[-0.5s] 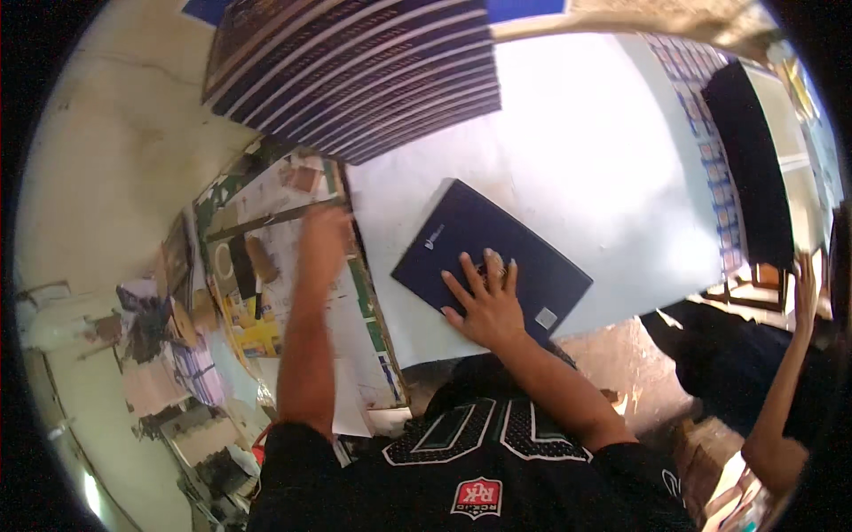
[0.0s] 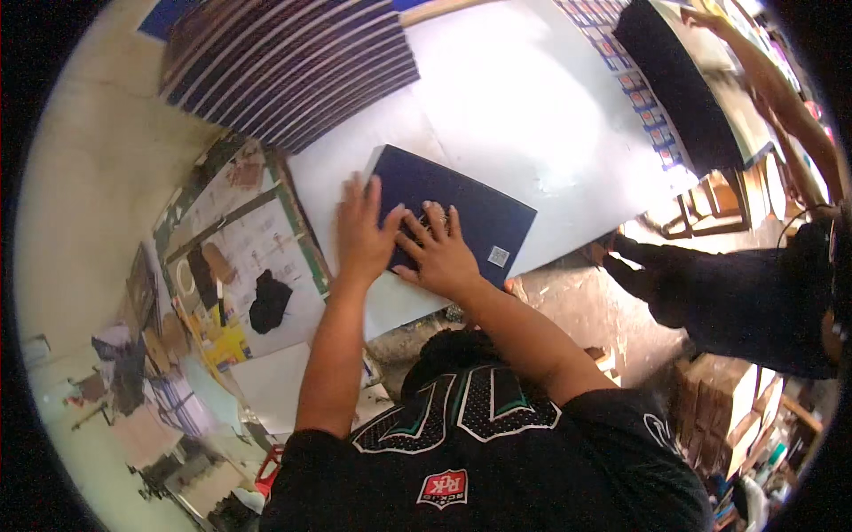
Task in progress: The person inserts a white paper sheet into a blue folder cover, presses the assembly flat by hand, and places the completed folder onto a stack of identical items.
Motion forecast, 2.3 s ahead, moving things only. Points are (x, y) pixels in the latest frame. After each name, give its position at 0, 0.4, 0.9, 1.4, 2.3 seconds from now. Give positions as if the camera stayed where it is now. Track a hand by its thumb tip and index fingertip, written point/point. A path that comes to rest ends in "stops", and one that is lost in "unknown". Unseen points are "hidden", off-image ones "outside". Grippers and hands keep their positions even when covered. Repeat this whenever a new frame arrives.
navy blue folder with gold emblem: (441, 223) (434, 229) (435, 231) (432, 232) (421, 225)
left hand: (386, 214)/(358, 182) (399, 208)/(371, 187) (399, 210)/(369, 187) (397, 212)/(375, 189) (358, 282)/(335, 262)
right hand: (397, 266)/(396, 227) (464, 230)/(482, 183) (436, 198)/(442, 158) (431, 228)/(426, 193) (456, 286)/(426, 246)

